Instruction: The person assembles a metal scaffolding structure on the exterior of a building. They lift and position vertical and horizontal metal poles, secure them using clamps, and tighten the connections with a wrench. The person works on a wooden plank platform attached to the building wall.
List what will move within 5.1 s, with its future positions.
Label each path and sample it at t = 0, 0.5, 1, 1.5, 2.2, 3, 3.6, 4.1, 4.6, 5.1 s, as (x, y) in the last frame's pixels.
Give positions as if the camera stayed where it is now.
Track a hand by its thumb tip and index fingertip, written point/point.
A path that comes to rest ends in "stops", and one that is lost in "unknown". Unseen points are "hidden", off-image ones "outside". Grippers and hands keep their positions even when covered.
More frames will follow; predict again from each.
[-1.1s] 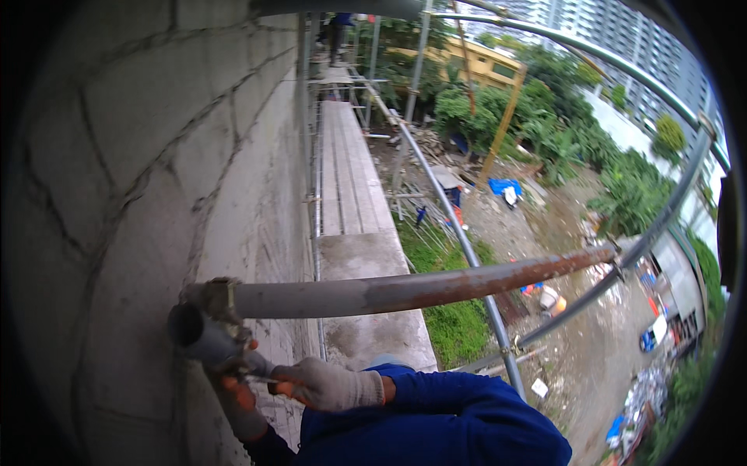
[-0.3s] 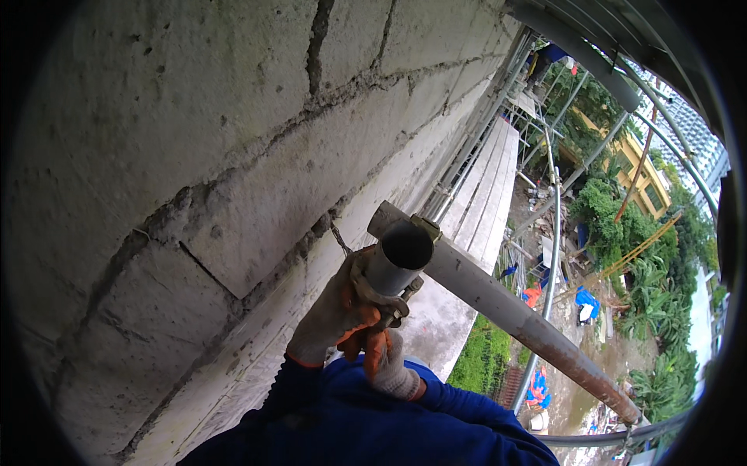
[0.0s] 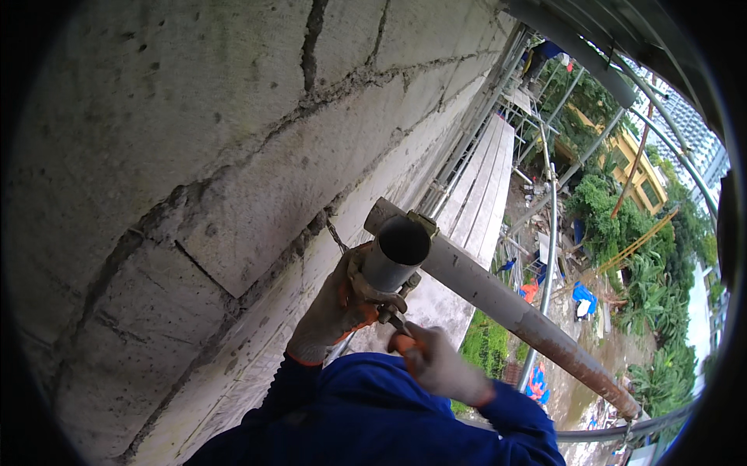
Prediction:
steel open-end wrench: (399, 326) (397, 336) (390, 322) (416, 327) (388, 326) (555, 244) (479, 258) stops
metal scaffold clamp with nut: (381, 297) (377, 296) (377, 294) (380, 294) (380, 297) (377, 292) stops
left hand: (378, 315)/(382, 245) (361, 349)/(375, 240) (377, 313)/(376, 245) (385, 306)/(379, 251) (371, 311)/(376, 244) (405, 335)/(350, 234) (383, 313)/(368, 305) (375, 315)/(363, 301) (366, 303)/(365, 315) (367, 315)/(375, 319)
right hand: (395, 350)/(396, 349) (404, 355)/(406, 352) (383, 343)/(370, 338) (449, 362)/(464, 353) (368, 336)/(362, 328) (537, 263)/(530, 255) (482, 296)/(471, 292) stops

